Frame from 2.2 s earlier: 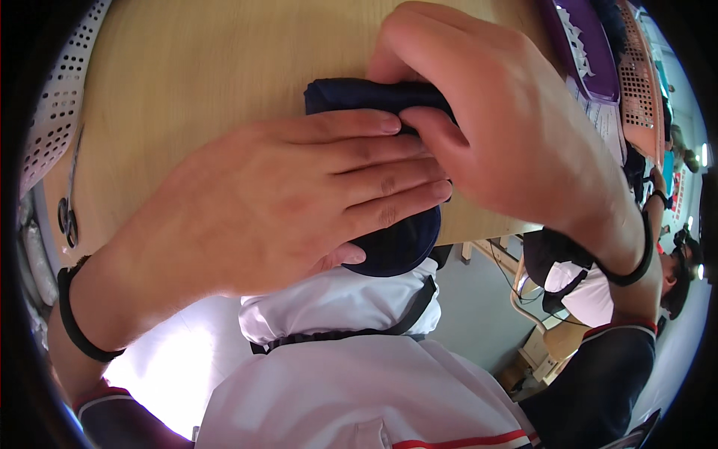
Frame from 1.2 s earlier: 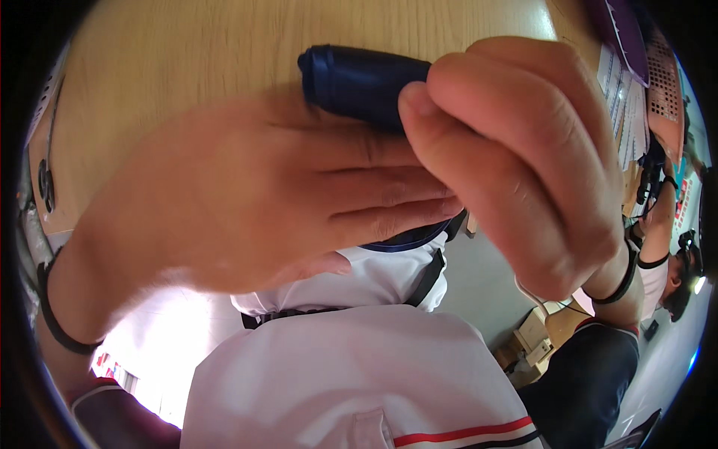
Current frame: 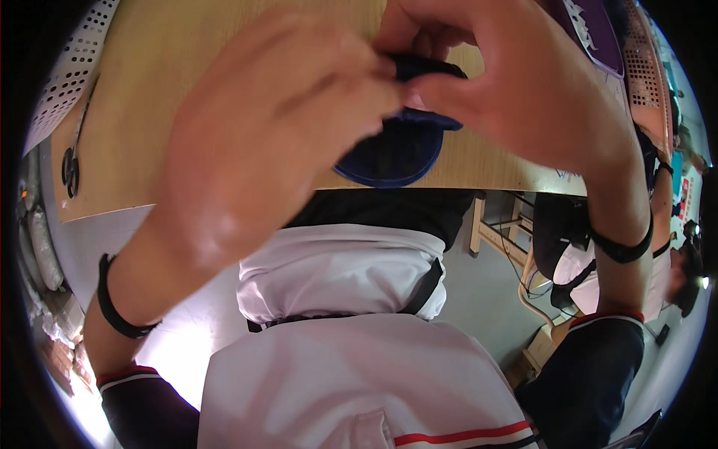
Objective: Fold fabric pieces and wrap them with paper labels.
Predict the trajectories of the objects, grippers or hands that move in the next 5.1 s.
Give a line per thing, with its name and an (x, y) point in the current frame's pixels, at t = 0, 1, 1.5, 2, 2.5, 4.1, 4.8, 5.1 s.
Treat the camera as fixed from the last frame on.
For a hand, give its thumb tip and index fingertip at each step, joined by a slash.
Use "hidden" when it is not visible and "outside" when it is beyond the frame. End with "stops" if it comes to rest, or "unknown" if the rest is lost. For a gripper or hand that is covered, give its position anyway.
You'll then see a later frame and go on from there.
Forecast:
rolled navy fabric bundle: (398, 129) (466, 107) (423, 154) (408, 156) (301, 107) (413, 73) (433, 102) (454, 94)
white and blue paper label: hidden hidden (586, 118) (586, 118) (586, 118) (458, 163) (419, 215) (434, 178)
left hand: (355, 120)/(384, 90) (368, 118)/(419, 102) (332, 144)/(398, 80) (442, 185)/(394, 124) (280, 137)/(314, 53) (371, 138)/(410, 77) (416, 140)/(432, 92) (452, 131)/(444, 64)
right hand: (429, 104)/(412, 62) (456, 123)/(424, 71) (421, 166)/(412, 126) (419, 138)/(410, 13) (547, 163)/(583, 128) (558, 131)/(569, 29) (494, 119)/(556, 66) (445, 148)/(514, 58)

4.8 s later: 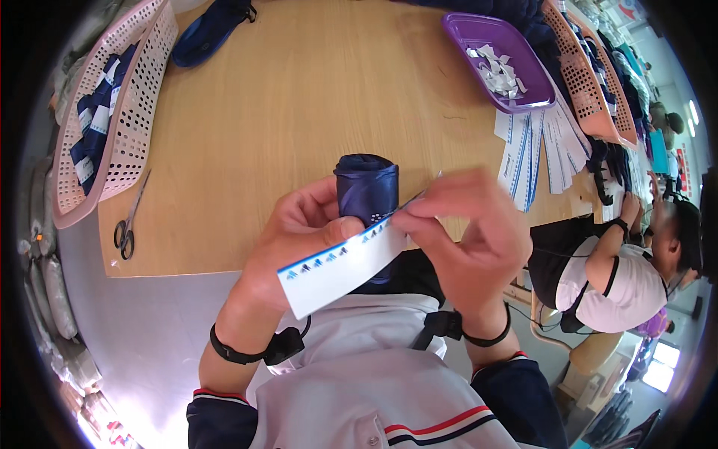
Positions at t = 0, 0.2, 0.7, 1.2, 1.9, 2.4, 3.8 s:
rolled navy fabric bundle: (368, 204) (378, 197) (407, 178) (454, 203) (449, 196) (419, 185) (426, 216)
white and blue paper label: (350, 262) (357, 245) (363, 205) (384, 144) (427, 266) (397, 235) (386, 235)
left hand: (355, 229)/(372, 195) (375, 220)/(375, 177) (367, 220)/(369, 180) (396, 215)/(382, 192) (387, 242)/(399, 204) (371, 240)/(378, 202) (333, 210)/(353, 203)
right hand: (406, 203)/(428, 161) (379, 228)/(411, 161) (374, 209)/(386, 144) (422, 242)/(433, 159) (419, 228)/(415, 166) (424, 227)/(396, 140) (408, 248)/(442, 181)

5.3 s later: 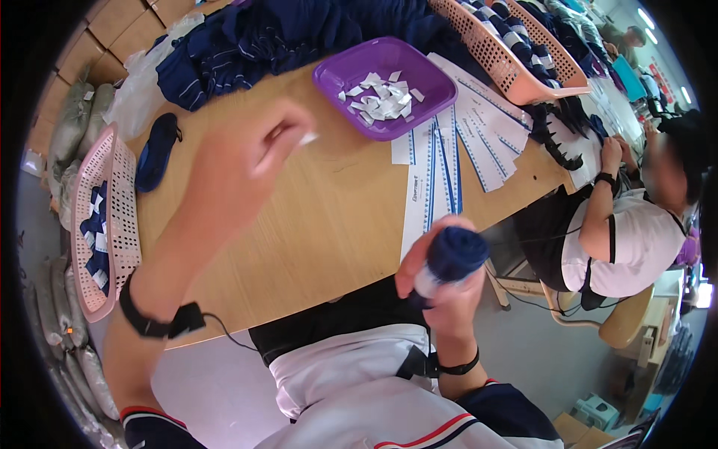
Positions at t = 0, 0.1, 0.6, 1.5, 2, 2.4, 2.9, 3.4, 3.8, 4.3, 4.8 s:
rolled navy fabric bundle: (449, 262) (420, 271) (378, 338) (106, 226) stops
white and blue paper label: (429, 283) (400, 296) hidden hidden (106, 234) stops
navy sock: hidden hidden hidden hidden hidden hidden hidden outside (264, 241) stops
left hand: (296, 150)/(301, 139) (346, 111)/(353, 94) (338, 326)/(368, 315) (101, 277)/(76, 249) (200, 328)/(189, 299) (216, 307)/(202, 280) (206, 294)/(199, 275) (213, 305)/(203, 280) (216, 301)/(208, 282) (237, 312)/(228, 289) (234, 312)/(227, 292)
right hand: (445, 288)/(444, 220) (382, 314)/(407, 246) (383, 255)/(322, 273) (462, 130)/(460, 118) (469, 101)/(467, 95) outside outside unknown

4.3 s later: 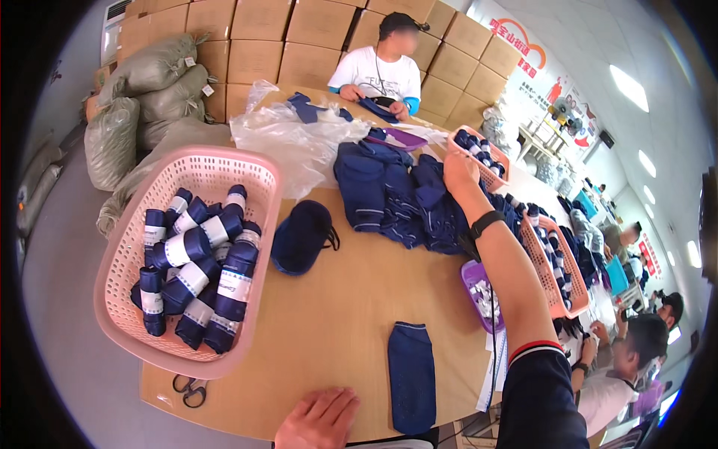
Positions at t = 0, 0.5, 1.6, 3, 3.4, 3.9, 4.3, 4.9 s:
navy sock: hidden (458, 198) (459, 400) (445, 406) (457, 393) (477, 350) (403, 364) (405, 357)
left hand: (348, 421)/(352, 402) (343, 420)/(347, 404) (465, 406)/(462, 358) (451, 416)/(431, 383) (451, 397)/(410, 358) (431, 420)/(415, 397) (378, 445)/(375, 430) (379, 417)/(390, 407)
right hand: (452, 165)/(454, 162) (447, 177)/(454, 170) (480, 399)/(478, 398) (475, 414)/(483, 399) (458, 395)/(472, 294) (517, 309)/(495, 247) (407, 305)/(402, 292) (410, 295)/(408, 289)

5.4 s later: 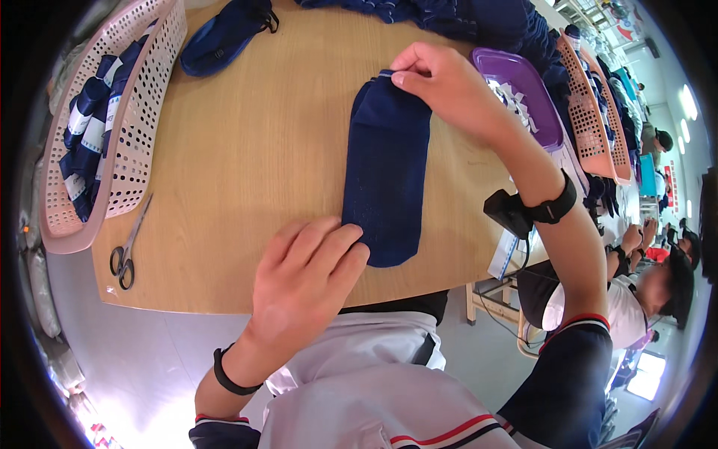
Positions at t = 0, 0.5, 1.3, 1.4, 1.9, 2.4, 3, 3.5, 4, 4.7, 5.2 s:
navy sock: (386, 174) (385, 198) (392, 201) (393, 205) (382, 221) (379, 221) (432, 236) (416, 180) (441, 122) stops
navy eye mask with black straps: (226, 36) (226, 36) (226, 36) (226, 36) (226, 36) (226, 36) (226, 36) (226, 36) (226, 36) (245, 144) (291, 187)
left hand: (345, 263)/(355, 250) (364, 303)/(373, 297) (381, 230)/(384, 167) (373, 235)/(374, 169) (339, 302)/(341, 250) (331, 292)/(332, 234) (389, 344)/(383, 261) (313, 280)/(280, 203) (315, 278)/(291, 215) (277, 256)/(251, 202) (267, 209)/(280, 162)
right hand: (395, 78)/(398, 73) (377, 108)/(382, 102) (388, 134)/(395, 114) (386, 148)/(387, 123) (387, 278)/(386, 274) (388, 288)/(379, 271) (464, 203)/(451, 167) (423, 174)/(413, 127) (362, 71)/(361, 25) (266, 147)/(278, 138) (294, 222)/(317, 204)

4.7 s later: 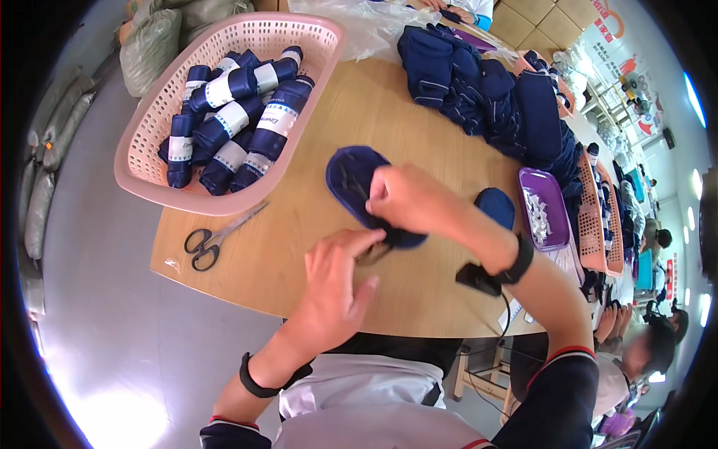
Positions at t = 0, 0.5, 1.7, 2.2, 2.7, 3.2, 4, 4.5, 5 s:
navy eye mask with black straps: (365, 193) (397, 237) (396, 242) (410, 251) (408, 254) (404, 256) (410, 250) stops
left hand: (373, 283)/(379, 238) (363, 248)/(389, 217) (377, 256)/(395, 218) (374, 259)/(390, 228) (381, 242)/(406, 220) (395, 260)/(407, 221) (401, 297)/(410, 220) (392, 283)/(414, 196) (388, 287)/(410, 192)
right hand: (374, 201)/(381, 197) (382, 263)/(398, 255) (381, 243)/(386, 243) (411, 335)/(405, 334) (420, 412)/(389, 354) (413, 414)/(384, 357) (418, 414)/(387, 359) (402, 256)/(420, 265) (394, 254)/(420, 252)

